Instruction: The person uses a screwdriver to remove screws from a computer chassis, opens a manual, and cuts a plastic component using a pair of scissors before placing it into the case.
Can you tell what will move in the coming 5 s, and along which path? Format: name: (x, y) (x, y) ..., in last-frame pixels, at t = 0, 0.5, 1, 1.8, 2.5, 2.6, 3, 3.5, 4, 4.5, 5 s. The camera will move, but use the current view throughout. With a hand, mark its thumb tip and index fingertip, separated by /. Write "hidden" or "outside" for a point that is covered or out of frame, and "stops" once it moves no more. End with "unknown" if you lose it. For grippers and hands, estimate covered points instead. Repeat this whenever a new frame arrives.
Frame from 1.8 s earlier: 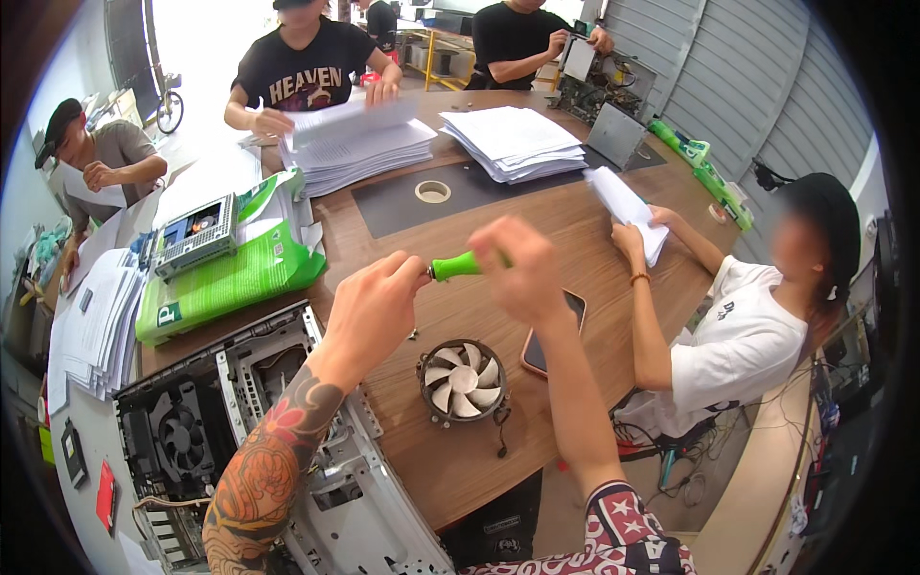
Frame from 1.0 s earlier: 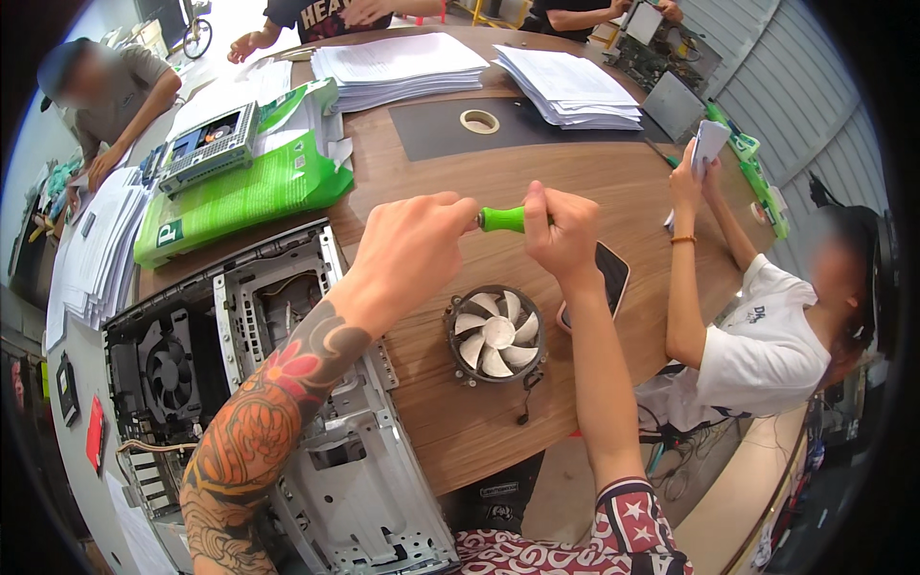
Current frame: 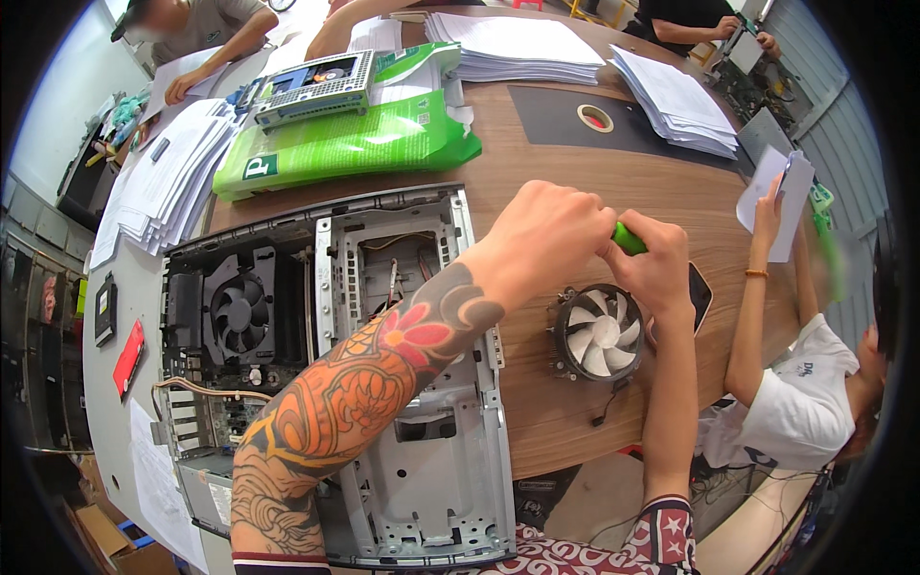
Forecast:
green-handled screwdriver: (627, 237) (627, 233) (632, 235) (629, 235) (625, 241) (626, 240) (625, 235) (628, 231) (629, 228) (628, 227) (695, 220)
metal screwdriver shaft: hidden (604, 225) (605, 226) (605, 225) (608, 234) (610, 234) (604, 229) (605, 224) (603, 224) (602, 221) (569, 169)
left hand: (577, 237)/(583, 230) (576, 233)/(581, 223) (581, 227)/(581, 226) (573, 224)/(576, 224) (567, 239)/(584, 231) (568, 239)/(585, 231) (563, 235)/(575, 228) (564, 232)/(577, 227) (563, 232)/(573, 227) (560, 230)/(573, 224) (539, 182)/(545, 180)
right hand: (583, 239)/(628, 246) (586, 247)/(631, 243) (592, 243)/(635, 248) (596, 233)/(632, 248) (603, 238)/(625, 250) (609, 234)/(626, 243) (612, 235)/(625, 240) (613, 213)/(636, 234) (616, 207)/(635, 231) (606, 214)/(634, 229) (660, 204)/(675, 226)

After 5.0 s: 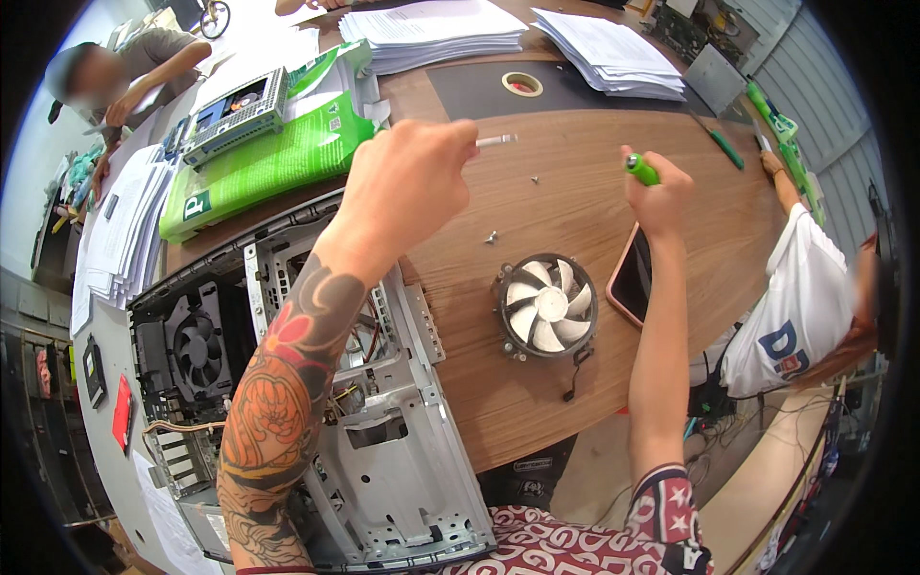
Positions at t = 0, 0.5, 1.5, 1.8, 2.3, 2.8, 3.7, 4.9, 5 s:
green-handled screwdriver: (643, 170) (549, 197) (565, 183) (570, 181) (567, 177) (602, 181) (558, 192) (642, 180) (636, 179)
metal screwdriver shaft: (486, 142) (518, 144) (503, 129) (503, 139) (487, 119) (521, 168) hidden (599, 212) (598, 212)
left hand: (455, 163)/(463, 159) (520, 161)/(514, 152) (509, 131)/(512, 131) (514, 139)/(514, 138) (495, 119)/(496, 122) (514, 166)/(516, 160) (485, 217)/(498, 201) (507, 222)/(497, 224) (516, 223)/(506, 223)
right hand: (600, 160)/(622, 179) (529, 185)/(556, 198) (536, 182)/(552, 191) (539, 178)/(555, 188) (532, 176)/(550, 169) (624, 130)/(615, 157) (573, 148)/(571, 181) (646, 125)/(646, 146) (637, 124)/(637, 146)

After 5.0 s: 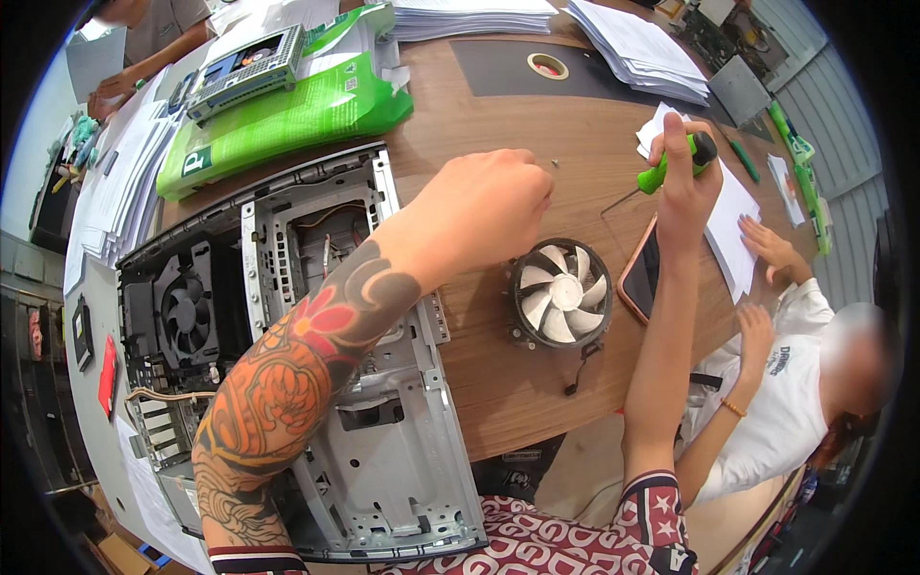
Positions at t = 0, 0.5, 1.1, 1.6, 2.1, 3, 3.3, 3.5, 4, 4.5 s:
green-handled screwdriver: (661, 172) (649, 142) (678, 139) (752, 250) (402, 288) (291, 319) (292, 333) (307, 295) (334, 300) (298, 250)
metal screwdriver shaft: (620, 201) (621, 205) (626, 183) (480, 352) (330, 384) hidden hidden hidden hidden (226, 372)
left hand: (533, 203)/(523, 202) (539, 210)/(530, 209) (388, 210)/(403, 187) (256, 384)/(268, 361) (343, 453)/(364, 417) (314, 435)/(362, 405) (315, 433)/(362, 402) (312, 436)/(357, 399) (226, 367)/(237, 336) (235, 340)/(247, 316)
right hand: (669, 117)/(666, 139) (618, 132)/(633, 149) (648, 121)/(651, 130) (808, 212)/(634, 87) (325, 354)/(321, 280) (290, 391)/(298, 346) (286, 374)/(297, 336) (276, 363)/(298, 323) (256, 360)/(264, 313) (222, 319)/(240, 308)

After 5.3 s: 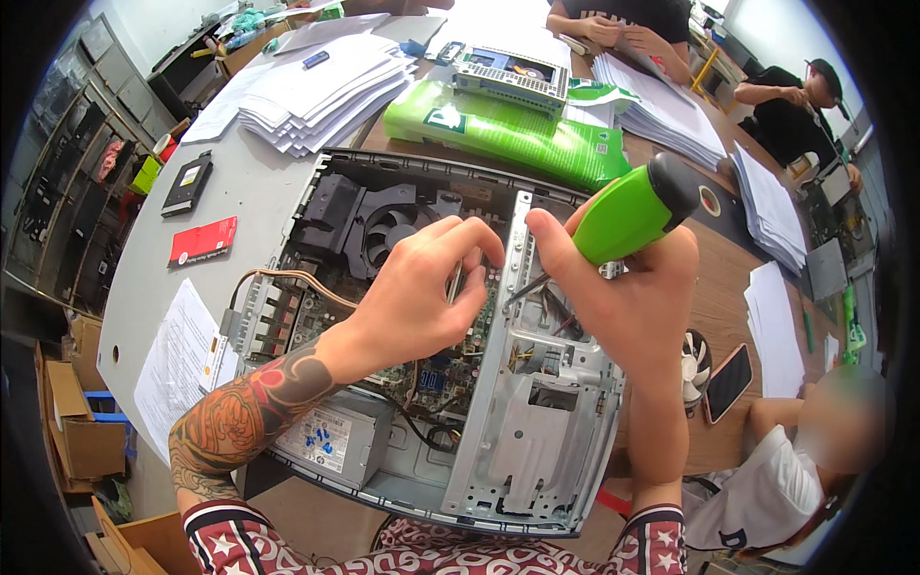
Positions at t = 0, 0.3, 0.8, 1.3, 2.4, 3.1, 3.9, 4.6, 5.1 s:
green-handled screwdriver: (618, 218) (612, 222) (595, 220) (552, 206) (527, 178) (549, 166) (656, 295) (541, 191) (506, 173)
metal screwdriver shaft: (528, 289) (524, 293) (520, 296) hidden (515, 283) (512, 276) (537, 304) (510, 286) (503, 282)
left hand: (477, 278)/(485, 264) (481, 278)/(486, 268) (494, 299)/(499, 288) (492, 311)/(505, 297) (487, 301)/(505, 298) (489, 299)/(503, 302) (501, 305)/(523, 299) (501, 293)/(506, 304) (498, 291)/(500, 303)
right hand: (533, 228)/(565, 229) (528, 231)/(560, 248) (516, 232)/(557, 243) (495, 262)/(516, 245) (511, 242)/(511, 183) (755, 373)/(775, 374) (726, 383)/(757, 360) (733, 401)/(755, 375) (725, 408)/(750, 376)

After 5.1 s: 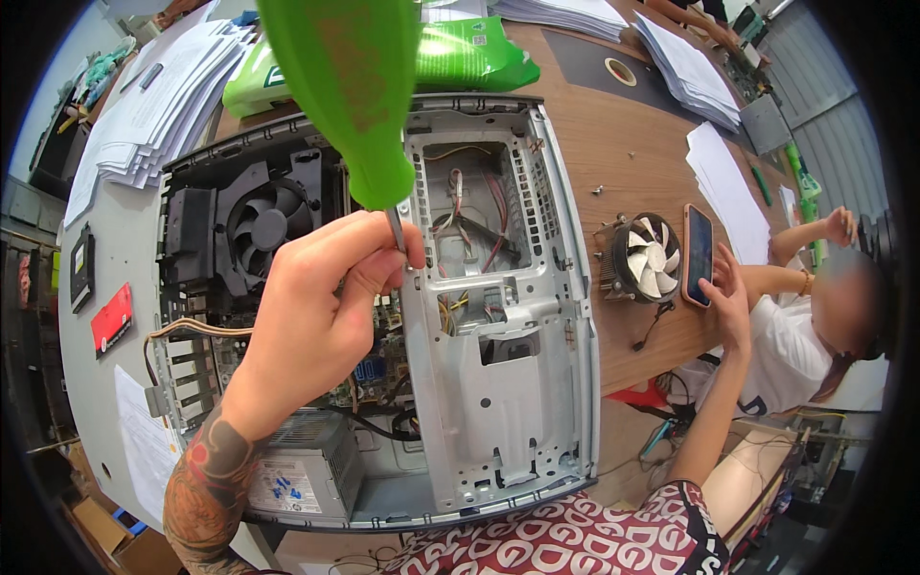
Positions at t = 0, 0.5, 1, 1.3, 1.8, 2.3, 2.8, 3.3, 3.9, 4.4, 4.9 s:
green-handled screwdriver: (356, 101) (371, 96) (375, 97) (366, 99) (344, 92) (318, 94) (257, 117) (290, 92) (285, 100) (261, 99) (268, 101)
metal screwdriver shaft: (398, 234) (400, 232) (399, 226) (398, 226) (396, 235) (389, 231) (369, 232) (376, 230) (378, 231) (367, 231) (369, 228)
left hand: (395, 249)/(406, 261) (396, 245)/(406, 260) (395, 248)/(406, 259) (396, 248)/(405, 258) (391, 250)/(404, 261) (389, 252)/(403, 260) (386, 250)/(399, 260) stops
right hand: (702, 283)/(718, 245) (705, 280)/(717, 245) (705, 277)/(717, 246) (709, 266)/(720, 241) (712, 269)/(721, 240) (744, 275)/(737, 265) (714, 248)/(714, 236) (714, 245)/(709, 233) (711, 247)/(710, 232) (707, 300)/(709, 259) (706, 297)/(708, 259)

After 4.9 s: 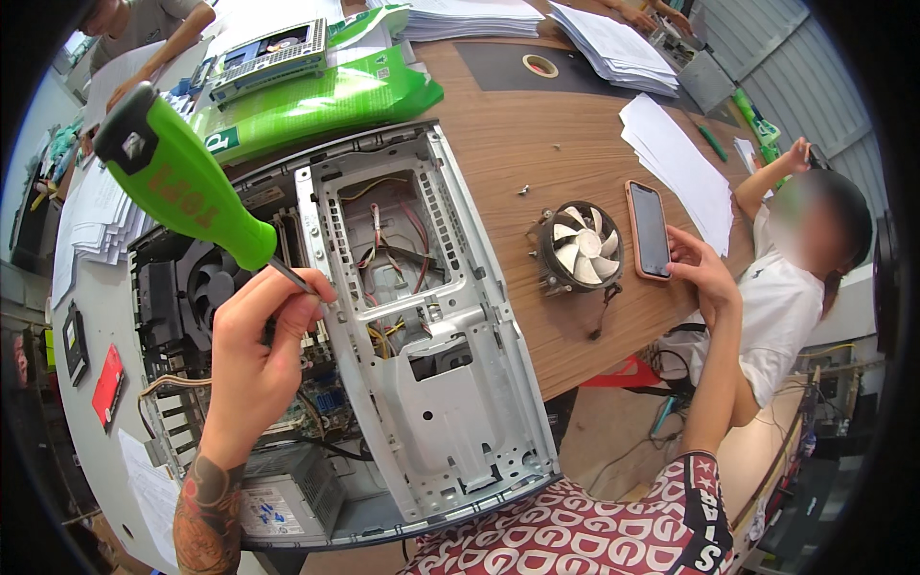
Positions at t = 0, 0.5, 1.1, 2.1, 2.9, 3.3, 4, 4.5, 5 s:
green-handled screwdriver: (190, 187) (206, 189) (187, 191) (177, 209) stops
right hand: (669, 269)/(664, 230) (652, 195)/(655, 192) (661, 228)/(662, 215) (656, 244)/(663, 217) (658, 244)/(660, 219) (655, 243)/(661, 219) (650, 241)/(662, 216) (653, 235)/(663, 216) (651, 210)/(659, 199)

